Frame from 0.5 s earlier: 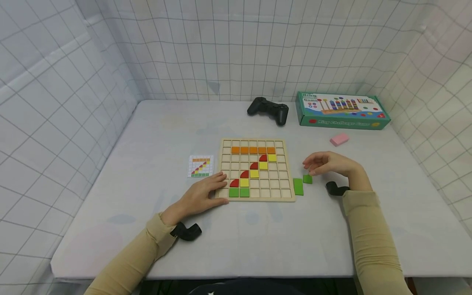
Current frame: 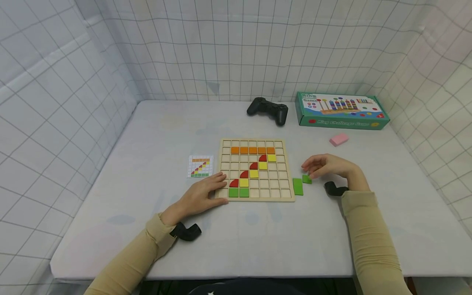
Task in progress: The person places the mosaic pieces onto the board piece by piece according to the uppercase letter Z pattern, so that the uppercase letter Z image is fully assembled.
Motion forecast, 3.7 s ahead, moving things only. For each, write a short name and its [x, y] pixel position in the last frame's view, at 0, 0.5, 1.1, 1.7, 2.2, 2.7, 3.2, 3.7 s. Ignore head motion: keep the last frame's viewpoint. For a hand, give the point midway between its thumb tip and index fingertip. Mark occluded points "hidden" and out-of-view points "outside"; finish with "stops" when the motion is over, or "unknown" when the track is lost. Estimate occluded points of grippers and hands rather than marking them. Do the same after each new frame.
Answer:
green square tile: [307, 179] [306, 179] [306, 179] [306, 177] [303, 174] [276, 175] [256, 188] [254, 193]
right hand: [298, 172] [297, 175] [296, 177] [297, 177] [295, 174] [271, 174] [252, 184] [249, 186]

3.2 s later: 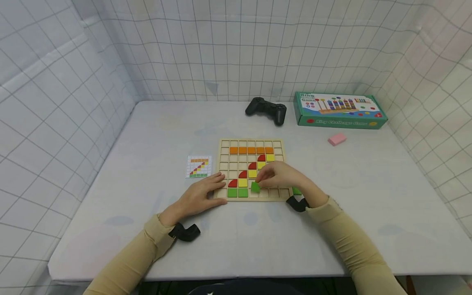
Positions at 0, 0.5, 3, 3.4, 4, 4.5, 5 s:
right hand: [250, 184] [248, 187] [288, 178] stops

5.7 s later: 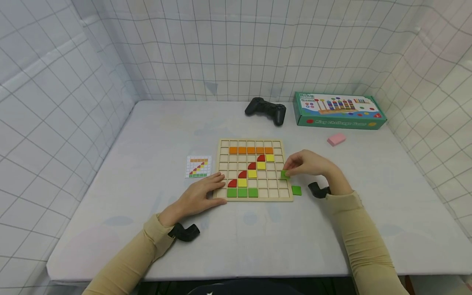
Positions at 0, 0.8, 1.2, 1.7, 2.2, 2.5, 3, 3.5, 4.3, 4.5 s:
green square tile: [284, 175] [264, 189] stops
right hand: [277, 174] [258, 185] [259, 186] [278, 182] [285, 184] [287, 186] [289, 189] [290, 190] [294, 191] [294, 188]

